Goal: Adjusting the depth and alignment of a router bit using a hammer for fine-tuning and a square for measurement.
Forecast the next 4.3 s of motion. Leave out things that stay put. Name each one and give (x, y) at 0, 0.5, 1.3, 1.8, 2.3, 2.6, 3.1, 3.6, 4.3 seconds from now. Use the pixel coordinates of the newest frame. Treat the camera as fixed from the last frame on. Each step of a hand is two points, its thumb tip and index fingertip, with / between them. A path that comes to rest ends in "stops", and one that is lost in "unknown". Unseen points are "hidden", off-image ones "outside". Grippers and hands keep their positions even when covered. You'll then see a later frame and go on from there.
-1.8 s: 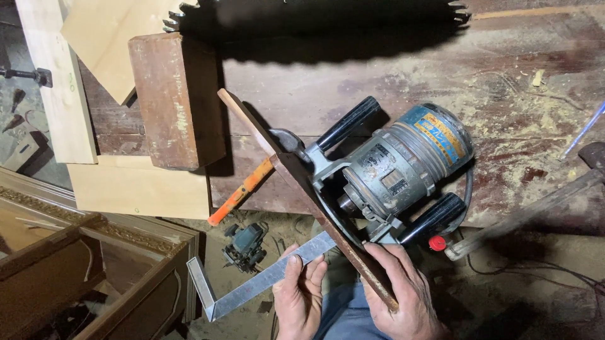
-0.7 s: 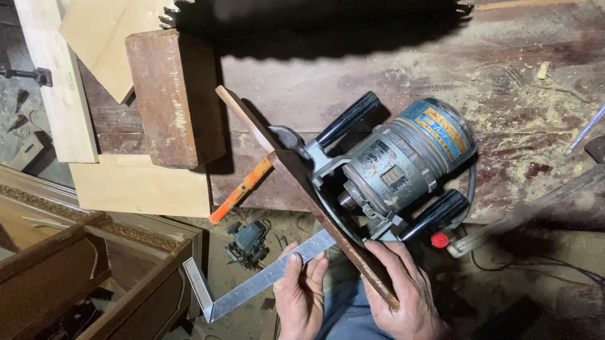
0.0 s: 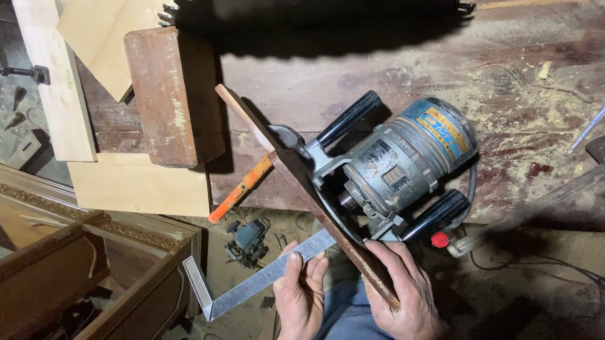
router with wooden base plate and fence: (382, 176) (377, 175) (378, 185) (364, 185) (367, 184) (375, 188) (382, 190) (386, 180) (377, 173)
steel try square: (255, 284) (254, 284) (105, 218) (114, 88) (128, 69) stops
claw hammer with orange handle: (252, 178) (252, 178) (252, 178) (252, 178) (253, 174) (251, 179) (253, 181) (249, 197) (253, 174)
left hand: (294, 256)/(297, 243) (293, 256)/(296, 244) (171, 262)/(169, 243) (127, 118)/(127, 119) (237, 203)/(234, 189) (254, 198)/(245, 179) (248, 185)/(244, 171) (376, 151)/(391, 143) (267, 175)/(260, 156)
right hand: (366, 271)/(369, 242) (362, 271)/(365, 242) (366, 271)/(368, 239) (367, 267)/(374, 248) (361, 266)/(369, 249) (361, 274)/(367, 256) (406, 290)/(397, 264) (431, 178)/(431, 174) (438, 179)/(437, 178)

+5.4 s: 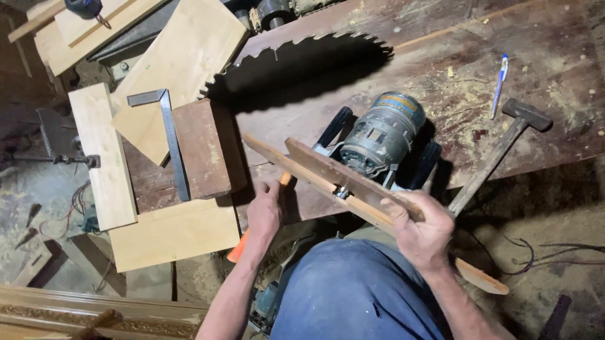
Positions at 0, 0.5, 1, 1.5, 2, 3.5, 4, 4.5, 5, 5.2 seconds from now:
router with wooden base plate and fence: (367, 157) (358, 152) (367, 160) (377, 157) (376, 156) (387, 151) (381, 154) stops
claw hammer with orange handle: (269, 205) (256, 269) (282, 252) (342, 247) (338, 249) (382, 219) (357, 242) (337, 241) (348, 243) (350, 245)
left hand: (274, 200)/(276, 192) (268, 264)/(264, 257) (289, 242)/(278, 221) (336, 227)/(311, 212) (335, 230)/(304, 222) (384, 215)/(363, 179) (351, 228)/(317, 208) (328, 222)/(300, 212) (338, 224)/(310, 214) (339, 227)/(313, 216)
right hand: (389, 201)/(389, 196) (371, 212)/(377, 203) (369, 226)/(369, 205) (378, 230)/(367, 201) (377, 230)/(363, 202) (413, 154)/(419, 154) stops

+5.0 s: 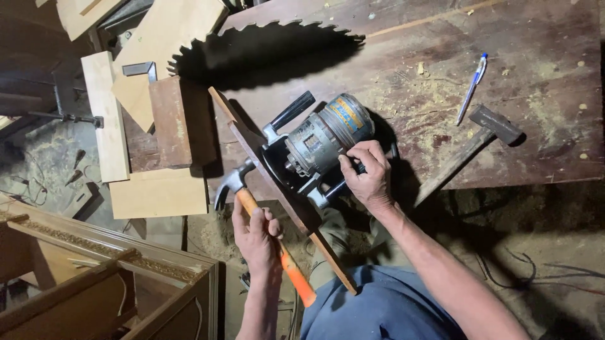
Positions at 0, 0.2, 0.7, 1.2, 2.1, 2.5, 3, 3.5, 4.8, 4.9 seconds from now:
router with wooden base plate and fence: (310, 148) (311, 147) (309, 148) (309, 145) (311, 148) (317, 149) (316, 149) (313, 149) (295, 156) (297, 155)
claw hammer with orange handle: (263, 227) (265, 228) (264, 234) (259, 243) (251, 222) (243, 205) (244, 203) (243, 203) (232, 197) (232, 197)
left hand: (256, 208)/(237, 195) (258, 211)/(240, 197) (257, 215)/(241, 200) (253, 227)/(236, 215) (248, 206)/(232, 193) (244, 191)/(232, 178) (245, 190)/(234, 176) (245, 189)/(234, 176) (247, 148)/(250, 141) (249, 150)/(248, 147)
right hand: (342, 153)/(348, 155) (342, 153)/(348, 155) (342, 154)/(348, 156) (341, 152)/(347, 155) (346, 146)/(354, 151) (352, 149)/(357, 156) (347, 151)/(355, 156) (343, 150)/(354, 157) (293, 235)/(312, 227) (298, 237)/(315, 228)

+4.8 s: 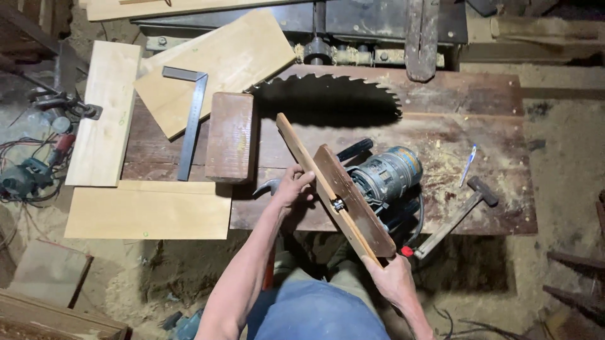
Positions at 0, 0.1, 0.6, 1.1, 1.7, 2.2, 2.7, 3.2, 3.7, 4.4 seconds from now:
router with wooden base plate and fence: (367, 188) (371, 187) (409, 194) (427, 211) (396, 214) (395, 211) (418, 206) (422, 206) (429, 201) (423, 199)
left hand: (314, 174)/(306, 170) (315, 177)/(307, 174) (361, 174)/(350, 156) (404, 169)/(389, 166) (389, 150)/(393, 153) (419, 140)/(415, 144) (450, 140)/(449, 137) (448, 145)/(446, 131) (423, 204)/(413, 183) (417, 204)/(415, 182)
right hand: (365, 258)/(372, 254) (370, 260)/(376, 255) (425, 266)/(423, 261) (458, 289)/(444, 293) (466, 287)/(452, 288) (494, 269)/(484, 266) (486, 261)/(478, 257) (483, 255)/(469, 247) (472, 246)/(473, 229) (468, 248)/(468, 230)

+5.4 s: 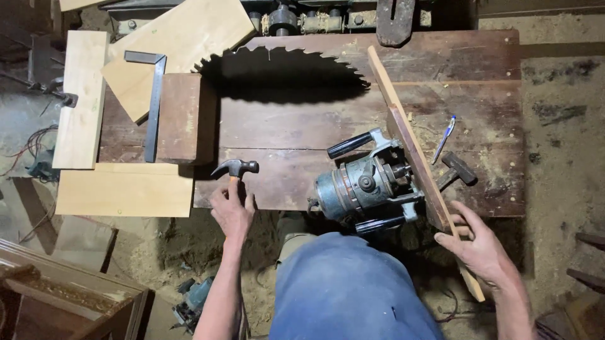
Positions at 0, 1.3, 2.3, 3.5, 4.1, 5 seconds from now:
router with wooden base plate and fence: (369, 181) (409, 187) (402, 187) (403, 185) (389, 180) (398, 173)
claw hammer with orange handle: (233, 201) (350, 192) (364, 200) (352, 195) (344, 184) (345, 185)
left hand: (248, 196)/(234, 180) (378, 172)/(374, 151) (392, 206)/(383, 166) (345, 246)/(347, 202) (309, 215)/(329, 184) (293, 199)/(325, 178)
right hand: (438, 234)/(450, 199) (419, 212)/(439, 162) (377, 121)/(377, 122) (387, 129)/(393, 135) (399, 125)/(409, 143) (420, 134)/(415, 144)

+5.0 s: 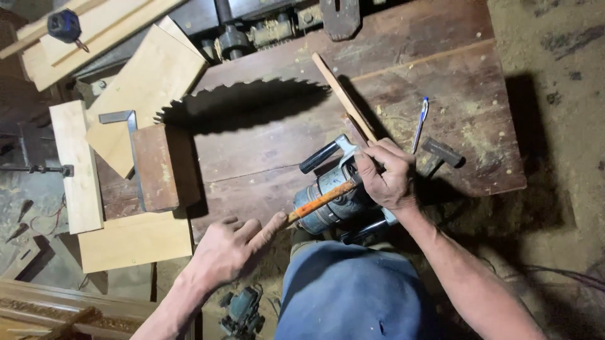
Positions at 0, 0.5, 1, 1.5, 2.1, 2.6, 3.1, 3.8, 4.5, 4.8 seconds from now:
router with wooden base plate and fence: (348, 194) (347, 197) (340, 190) (344, 191) (335, 186) (354, 196) (377, 211) (391, 211) (383, 208) (378, 205)
claw hammer with orange handle: (310, 207) (313, 211) (303, 210) (308, 219) (310, 210) (311, 218) (298, 231) (292, 230) (286, 229) (297, 230)
left hand: (257, 236)/(279, 212) (259, 238)/(289, 216) (279, 229)/(272, 212) (282, 237)/(298, 224) (275, 223)/(297, 230) (301, 224)/(318, 224) (360, 194)/(359, 187) (365, 192)/(363, 177) (355, 192)/(353, 181) (361, 197)/(356, 185)
right hand: (360, 150)/(362, 158) (357, 209)/(363, 172) (356, 195)/(356, 163) (365, 187)/(359, 154) (365, 205)/(382, 155) (374, 198)/(377, 158) (393, 199)/(386, 166) (398, 187)/(386, 163) (392, 194)/(384, 164) (384, 200)/(378, 166)

